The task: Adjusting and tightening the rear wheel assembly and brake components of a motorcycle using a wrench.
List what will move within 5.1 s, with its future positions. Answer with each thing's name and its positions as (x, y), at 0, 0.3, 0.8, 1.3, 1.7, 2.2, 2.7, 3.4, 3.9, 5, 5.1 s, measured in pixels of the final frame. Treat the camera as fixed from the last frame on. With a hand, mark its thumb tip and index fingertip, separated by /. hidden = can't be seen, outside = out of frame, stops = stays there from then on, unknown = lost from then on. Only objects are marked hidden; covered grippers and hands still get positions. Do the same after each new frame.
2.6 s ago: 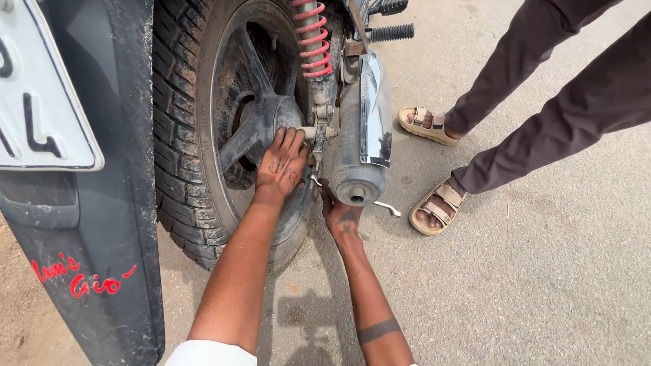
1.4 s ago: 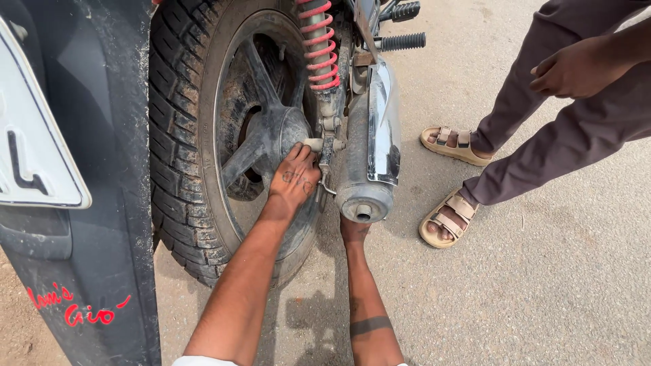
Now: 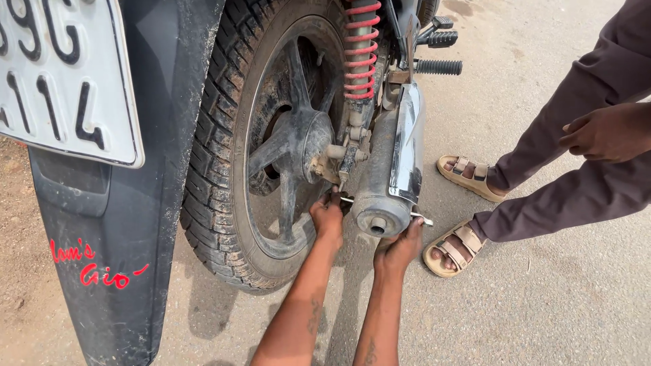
silver offset ring wrench: (348, 200) (349, 204) (347, 216) (347, 210) (393, 228) (346, 201) (348, 204) (348, 199) (347, 198) (349, 230) (351, 223)
right hand: (411, 219)/(408, 210) (411, 229)/(408, 229) (373, 233)/(367, 231) (400, 235)/(400, 235) (413, 238)/(406, 240) (422, 223)/(422, 222) (407, 234)/(403, 235) (430, 217)/(429, 217) (424, 220)/(421, 222) (344, 232)/(342, 226) (356, 236)/(357, 228)

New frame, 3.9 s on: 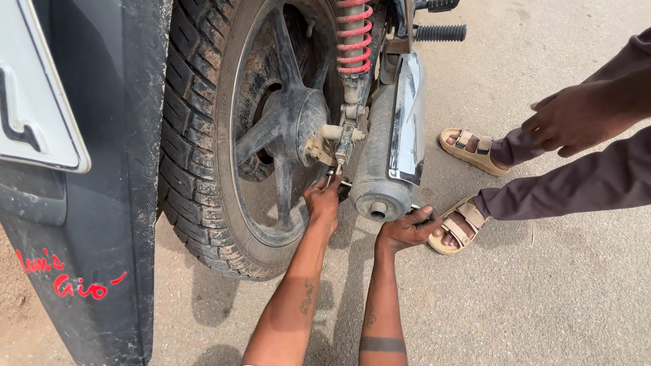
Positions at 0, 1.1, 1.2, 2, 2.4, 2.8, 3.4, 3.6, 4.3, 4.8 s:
silver offset ring wrench: (347, 184) (349, 216) (352, 209) (349, 181) (352, 182) (403, 217) (347, 185) (349, 182) (348, 189) (338, 179)
left hand: (340, 175)/(342, 175) (338, 189)/(332, 188) (339, 187)/(335, 187) (340, 171)/(343, 170) (348, 171)/(337, 177) (343, 175)/(337, 184) (340, 173)/(343, 175) (341, 172)/(343, 172) (346, 177)/(338, 182) (341, 179)/(334, 181)
right hand: (427, 205)/(424, 208) (345, 218)/(343, 212) (358, 222)/(359, 213) (426, 202)/(429, 200) (399, 211)/(403, 208) (417, 219)/(417, 217) (424, 209)/(429, 207) (423, 208)/(424, 206) (395, 219)/(398, 220) (334, 223)/(349, 209)

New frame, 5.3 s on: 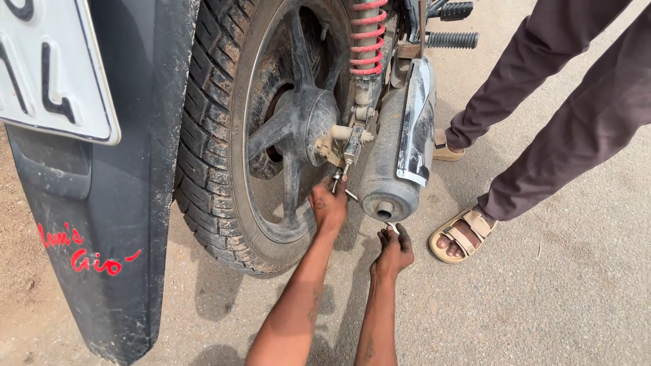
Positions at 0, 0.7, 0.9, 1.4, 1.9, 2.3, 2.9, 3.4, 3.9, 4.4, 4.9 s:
silver offset ring wrench: (352, 196) (360, 203) (353, 230) (352, 191) (356, 194) (354, 195) (353, 198) (353, 207) (349, 191) (354, 196) (345, 197)
left hand: (343, 179)/(339, 186) (357, 181)/(348, 183) (350, 190)/(344, 197) (342, 178)/(346, 186) (352, 182)/(347, 186) (351, 181)/(342, 187) (353, 191)/(338, 196) (350, 186)/(341, 189) (342, 182)/(346, 186) (353, 186)/(348, 184) (344, 188)/(334, 180)
right hand: (386, 228)/(389, 222) (362, 248)/(374, 237) (347, 239)/(363, 231) (446, 214)/(460, 204) (415, 220)/(409, 225) (395, 224)/(394, 226) (363, 232)/(401, 219) (351, 230)/(373, 211) (420, 222)/(421, 212) (376, 218)/(397, 202) (343, 189)/(343, 179)

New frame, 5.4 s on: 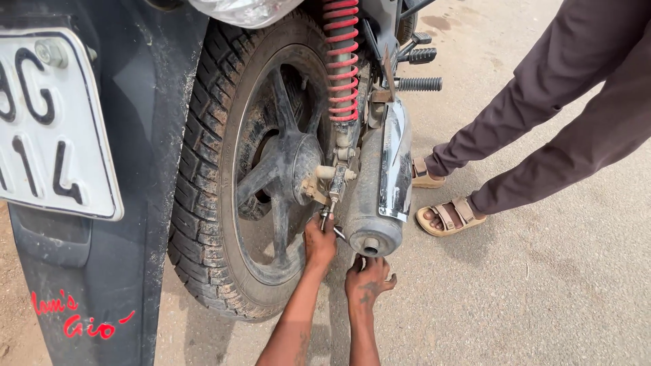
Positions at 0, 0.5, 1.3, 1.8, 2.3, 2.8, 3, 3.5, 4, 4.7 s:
silver offset ring wrench: (340, 234) (336, 224) (382, 252) (344, 214) (344, 217) (345, 222) (335, 216) (340, 231) (347, 228) (335, 222)
left hand: (330, 215)/(327, 220) (326, 212)/(329, 213) (334, 215)/(323, 219) (335, 206)/(338, 208) (345, 209)/(336, 208) (345, 215)/(324, 213) (342, 219)/(330, 219) (336, 221)/(328, 225) (334, 214)/(342, 217) (351, 223)/(344, 222)
right hand: (356, 257)/(363, 248) (348, 236)/(356, 228) (339, 231)/(352, 225) (361, 232)/(373, 226) (360, 228)/(370, 221) (350, 225)/(359, 218) (347, 230)/(355, 223) (357, 247)/(367, 239) (408, 243)/(413, 235) (387, 231)/(399, 235)

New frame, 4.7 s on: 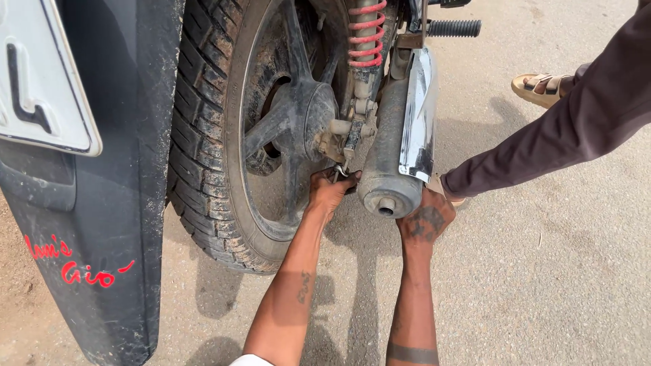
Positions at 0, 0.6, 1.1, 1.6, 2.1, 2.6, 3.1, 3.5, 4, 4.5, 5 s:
left hand: (360, 177)/(353, 176) (357, 178)/(346, 173) (347, 174)/(339, 177) (337, 165)/(348, 172) (365, 178)/(357, 172) (357, 182)/(341, 181) (341, 165)/(348, 173) (345, 164)/(348, 165) (364, 188)/(360, 177) (360, 184)/(351, 176) (338, 180)/(341, 173)
right hand: (398, 187)/(411, 192) (371, 206)/(380, 200) (347, 202)/(354, 196) (424, 198)/(426, 187) (387, 204)/(412, 183) (368, 203)/(374, 195) (394, 208)/(409, 199) (399, 187)/(418, 194) (391, 209)/(414, 205) (380, 205)/(402, 205) (362, 201)/(377, 196)

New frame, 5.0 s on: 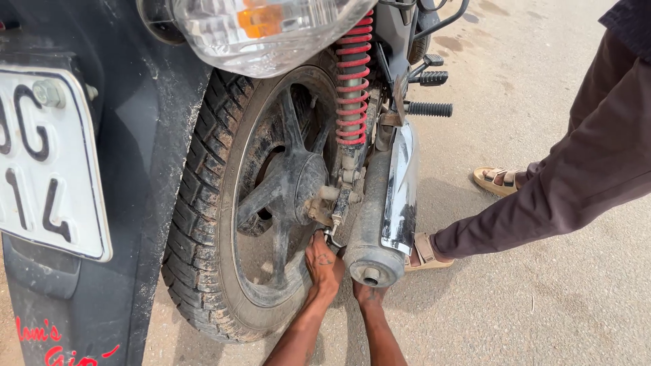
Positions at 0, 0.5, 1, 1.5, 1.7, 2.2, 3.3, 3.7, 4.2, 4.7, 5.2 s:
silver offset ring wrench: (336, 243) (335, 230) (336, 242) (335, 236) (335, 238) (335, 256) (344, 245) (342, 245) (333, 238) (335, 244) (335, 244)
left hand: (321, 242)/(324, 236) (340, 234)/(329, 234) (329, 230)/(333, 236) (349, 246)/(341, 238) (348, 247)/(334, 238) (339, 252)/(324, 243) (339, 237)/(339, 237) (338, 236)/(333, 235) (345, 248)/(339, 237) (345, 247)/(334, 243) (335, 244)/(327, 239)
right hand: (345, 262)/(360, 257) (323, 257)/(334, 250) (379, 270)/(390, 264) (377, 273)/(388, 253) (354, 264)/(365, 250) (344, 269)/(350, 258) (403, 268)/(408, 258) (401, 266)/(405, 254) (380, 263)/(388, 263) (371, 260)/(386, 257) (365, 255)/(379, 252)

